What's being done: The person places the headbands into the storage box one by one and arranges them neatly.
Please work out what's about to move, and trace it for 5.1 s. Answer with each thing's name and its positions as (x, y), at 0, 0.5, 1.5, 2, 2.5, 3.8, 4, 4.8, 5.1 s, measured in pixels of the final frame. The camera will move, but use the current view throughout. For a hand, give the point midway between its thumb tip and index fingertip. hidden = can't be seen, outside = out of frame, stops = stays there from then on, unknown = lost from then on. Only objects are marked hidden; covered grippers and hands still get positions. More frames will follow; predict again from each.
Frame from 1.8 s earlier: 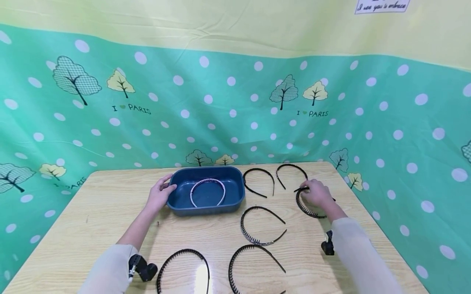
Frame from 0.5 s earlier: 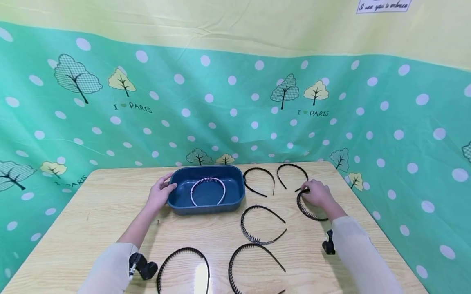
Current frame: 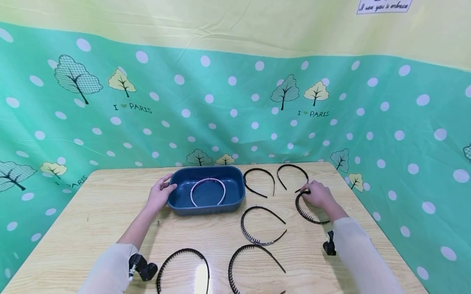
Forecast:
black toothed headband: (313, 207) (314, 210) (308, 203) (305, 200) (303, 198) (295, 194) (294, 194) (287, 190) (285, 189)
right hand: (301, 195) (304, 195) (309, 186) (311, 184) (311, 183) (305, 182) (303, 182) (297, 179) (295, 177)

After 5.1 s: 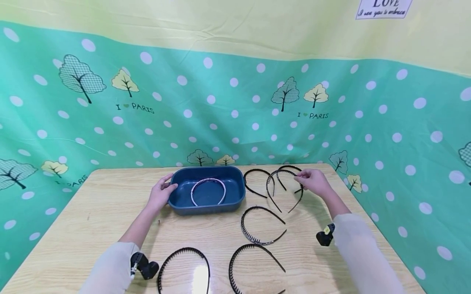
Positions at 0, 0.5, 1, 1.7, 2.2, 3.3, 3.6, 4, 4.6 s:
black toothed headband: (285, 189) (281, 189) (275, 187) (267, 186) (263, 184) (250, 179) (247, 178) (243, 176) (234, 175)
right hand: (294, 178) (290, 178) (285, 176) (276, 174) (272, 172) (260, 168) (257, 167) (253, 166) (245, 165)

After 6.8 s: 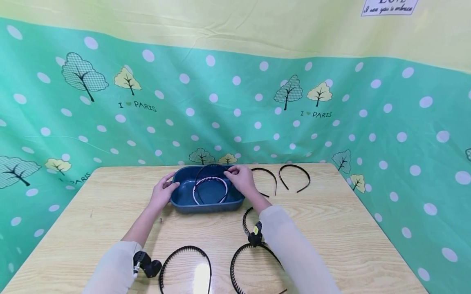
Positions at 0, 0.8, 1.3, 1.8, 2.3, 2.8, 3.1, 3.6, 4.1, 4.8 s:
right hand: (223, 173) (221, 175) (221, 177) (220, 178) (220, 178) (220, 178) (220, 178) (219, 176) (228, 168) (265, 161)

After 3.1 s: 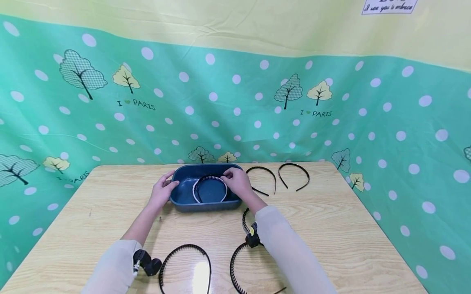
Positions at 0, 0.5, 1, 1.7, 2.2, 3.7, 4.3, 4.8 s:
right hand: (219, 177) (219, 175) (228, 167) (264, 160) (280, 166) (305, 176) (309, 180) (308, 181)

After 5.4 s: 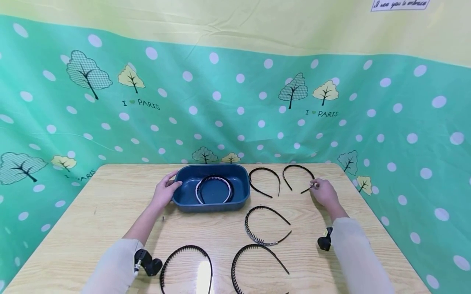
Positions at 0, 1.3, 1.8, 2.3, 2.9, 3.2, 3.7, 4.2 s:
right hand: (310, 186) (305, 191) (307, 187) (310, 186) (311, 185) (309, 184) (306, 184) (301, 183)

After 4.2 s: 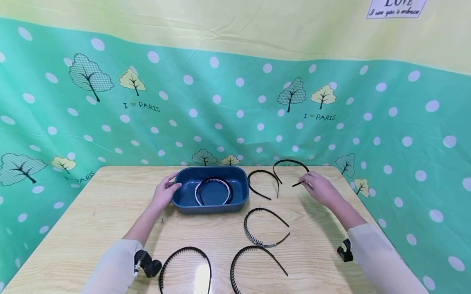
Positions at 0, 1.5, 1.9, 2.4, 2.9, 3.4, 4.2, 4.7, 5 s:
thin black headband: (291, 172) (275, 173) (270, 173) (264, 173) (259, 174) (256, 174) (250, 175) (244, 176) (241, 177)
right hand: (299, 185) (284, 185) (279, 185) (274, 186) (268, 186) (265, 187) (260, 187) (255, 189) (252, 189)

